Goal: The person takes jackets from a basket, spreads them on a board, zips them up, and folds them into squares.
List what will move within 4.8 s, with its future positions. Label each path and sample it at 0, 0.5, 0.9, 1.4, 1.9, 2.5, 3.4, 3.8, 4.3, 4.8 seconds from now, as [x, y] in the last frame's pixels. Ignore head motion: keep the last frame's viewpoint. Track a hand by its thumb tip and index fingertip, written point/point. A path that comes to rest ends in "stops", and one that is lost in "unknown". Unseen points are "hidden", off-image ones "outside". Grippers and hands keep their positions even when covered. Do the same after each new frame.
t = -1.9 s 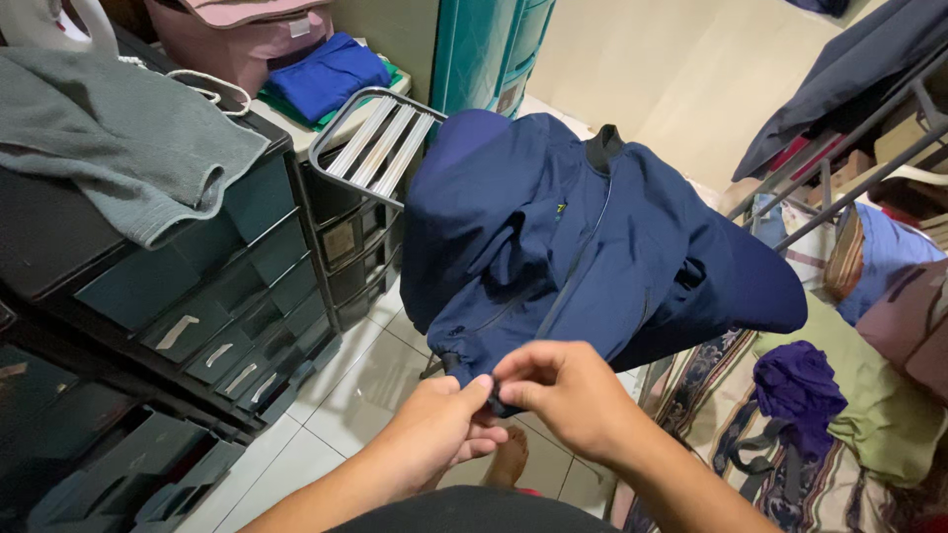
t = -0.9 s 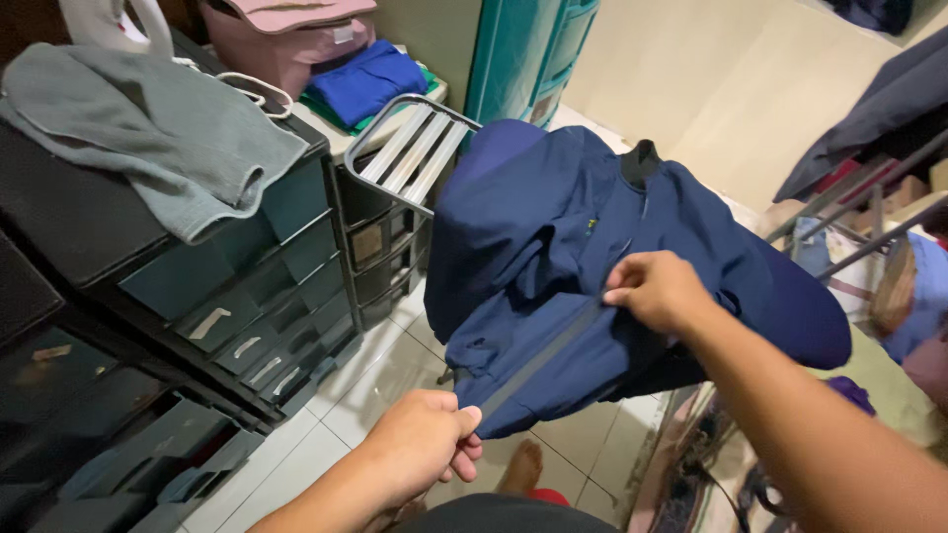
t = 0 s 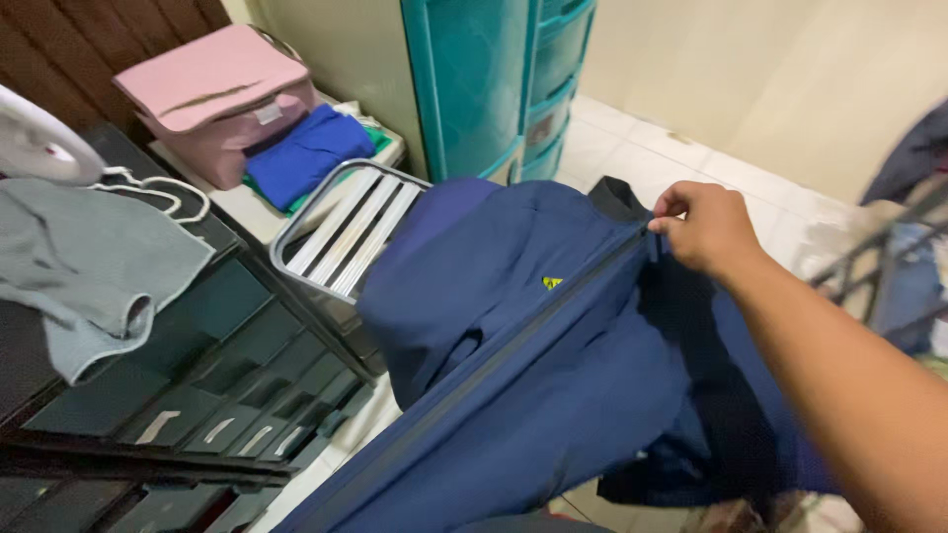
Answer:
navy blue jacket: [548, 348] [586, 330] [573, 350] [682, 275] [595, 343] [576, 365] [579, 359] [592, 347] [629, 318] [653, 318]
left hand: [275, 506]/[257, 517] [494, 295]/[480, 255] [467, 200]/[462, 192] outside [466, 342]/[473, 299] [446, 364]/[451, 341] [723, 530]/[735, 523] [741, 523]/[740, 499] [639, 509]/[638, 462] outside/[622, 500]
right hand: [656, 228]/[664, 216] [648, 207]/[652, 196] [706, 312]/[722, 302] outside [705, 488]/[774, 485] [671, 524]/[687, 510] outside outside outside outside

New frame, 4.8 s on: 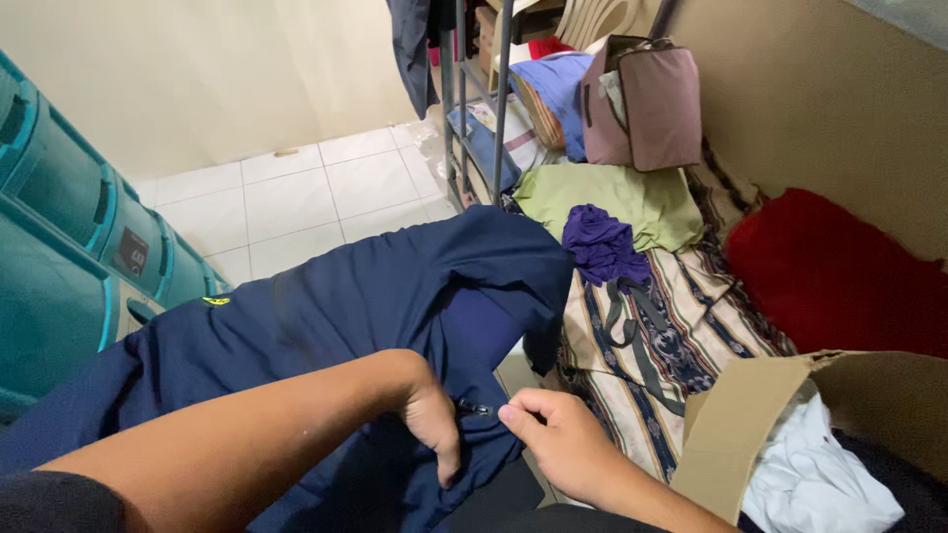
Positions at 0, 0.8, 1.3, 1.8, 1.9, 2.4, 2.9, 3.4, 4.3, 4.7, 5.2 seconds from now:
navy blue jacket: [304, 341] [289, 412] [289, 419] [273, 413] [256, 431] [278, 421] [289, 420] [290, 381] [283, 373] [277, 417] [259, 412]
left hand: [446, 487]/[440, 454] [463, 411]/[460, 399] [450, 388]/[439, 378] [381, 321]/[381, 319] [354, 359]/[345, 341] outside outside outside outside outside outside
right hand: [500, 413]/[516, 430] [484, 418]/[508, 439] [481, 422]/[498, 446] [484, 421]/[493, 446] [503, 406]/[518, 415] outside outside outside outside/[177, 522] [212, 510]/[174, 483] [240, 498]/[221, 503]

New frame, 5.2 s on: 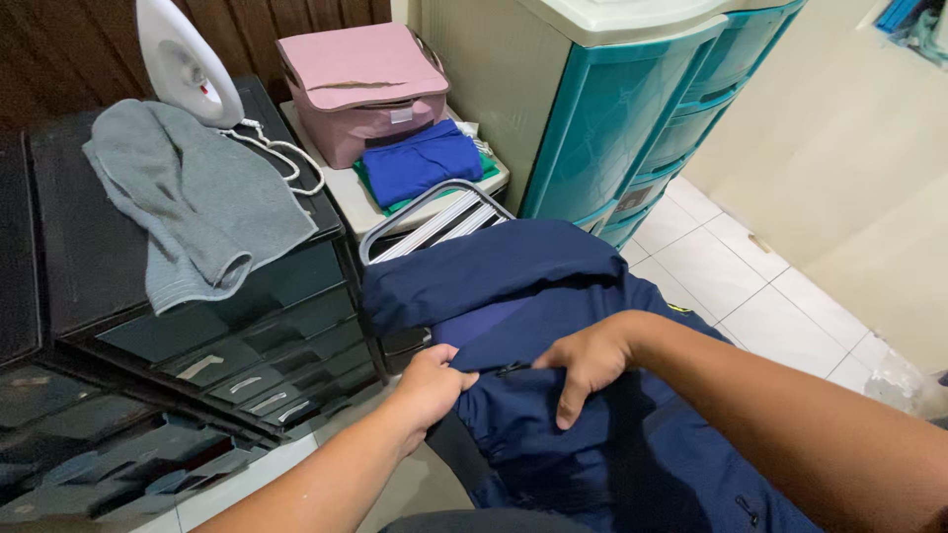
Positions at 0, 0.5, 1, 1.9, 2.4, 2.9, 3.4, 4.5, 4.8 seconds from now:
navy blue jacket: [622, 407] [633, 400] [657, 426] [643, 397] [642, 438] [615, 443] [644, 493] outside outside
left hand: [476, 375]/[477, 369] [481, 375]/[482, 366] [492, 386]/[477, 320] [497, 387]/[476, 365] [473, 425]/[467, 410] [573, 282]/[554, 218] [553, 279]/[572, 235] outside unknown
right hand: [566, 429]/[533, 393] [497, 379]/[533, 365] [516, 378]/[526, 373] [520, 358]/[539, 363] [642, 352]/[641, 357] outside outside unknown

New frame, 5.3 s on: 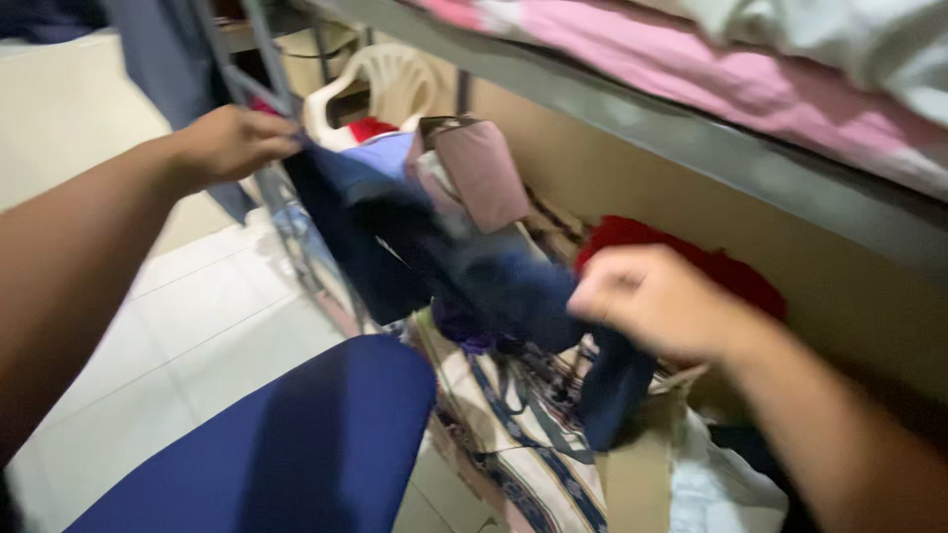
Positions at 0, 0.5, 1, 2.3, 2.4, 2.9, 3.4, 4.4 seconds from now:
navy blue jacket: [452, 266] [370, 452] outside outside outside outside outside outside
left hand: [289, 150]/[295, 142] [183, 407]/[193, 403] outside outside outside outside outside outside
right hand: [579, 309]/[585, 313] outside outside outside outside [474, 358]/[494, 351] [455, 388]/[468, 378] [486, 393]/[486, 398]

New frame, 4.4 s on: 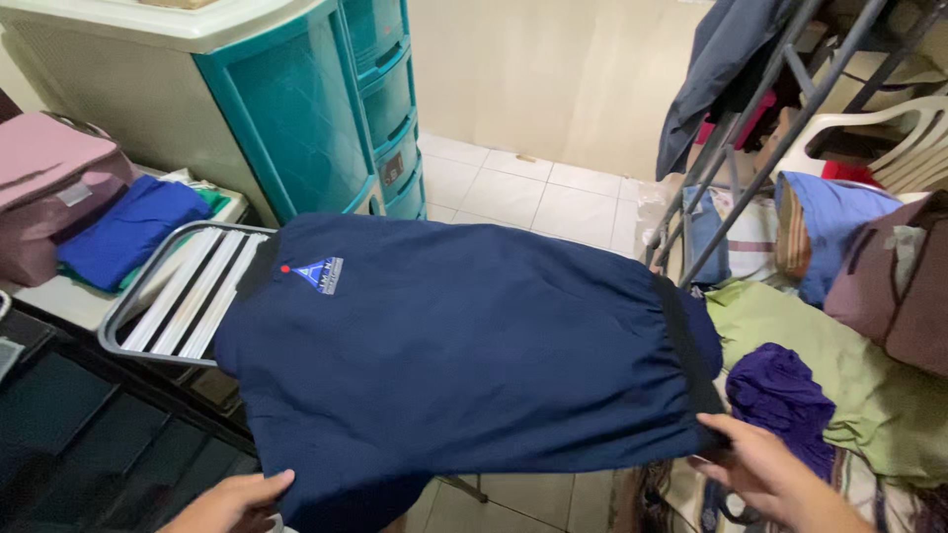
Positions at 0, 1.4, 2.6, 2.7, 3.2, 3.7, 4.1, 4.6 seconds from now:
navy blue jacket: [459, 348] [451, 304] [444, 313] [448, 315] [479, 296] [479, 290] [462, 300] [477, 300]
left hand: [277, 473]/[277, 504] [325, 317]/[318, 317] [345, 317]/[346, 306] [353, 318]/[354, 305] [376, 285]/[355, 275] [361, 278]/[352, 230] [367, 280]/[354, 256] [454, 292]/[434, 248]
right hand: [706, 421]/[698, 425] [480, 289]/[432, 319] [473, 253]/[483, 271] [475, 237]/[474, 245] [572, 38]/[559, 50] [692, 117]/[673, 122] [683, 289]/[685, 296] [602, 52]/[588, 60]

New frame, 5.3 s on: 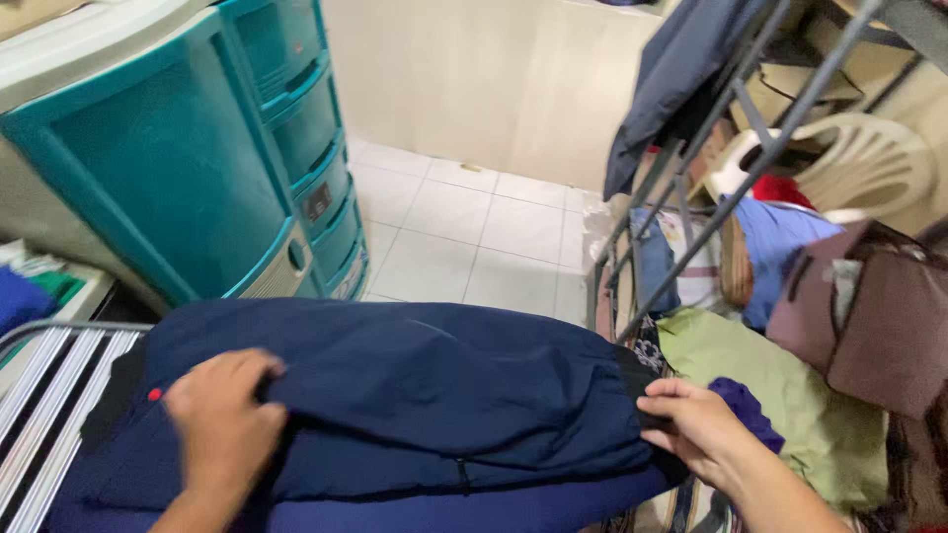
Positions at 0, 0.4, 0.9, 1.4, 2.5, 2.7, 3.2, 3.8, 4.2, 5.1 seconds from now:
navy blue jacket: [393, 400] [397, 396] [395, 388] [418, 414] [408, 389] [395, 406] [381, 394] [345, 428] [304, 481] [353, 446]
left hand: [267, 403]/[274, 372] [293, 409]/[290, 377] [357, 416]/[340, 351] [278, 278]/[239, 294] [224, 412]/[209, 379] [227, 416]/[204, 378] [217, 428]/[202, 384] [287, 362]/[323, 318] outside/[304, 488] [211, 419]/[191, 369]
right hand: [643, 400]/[647, 391] [652, 401]/[652, 392] [617, 411]/[626, 408] [586, 314]/[599, 362] [658, 424]/[646, 414] [586, 319]/[592, 314] [397, 308]/[403, 327] [349, 476]/[357, 406] outside outside

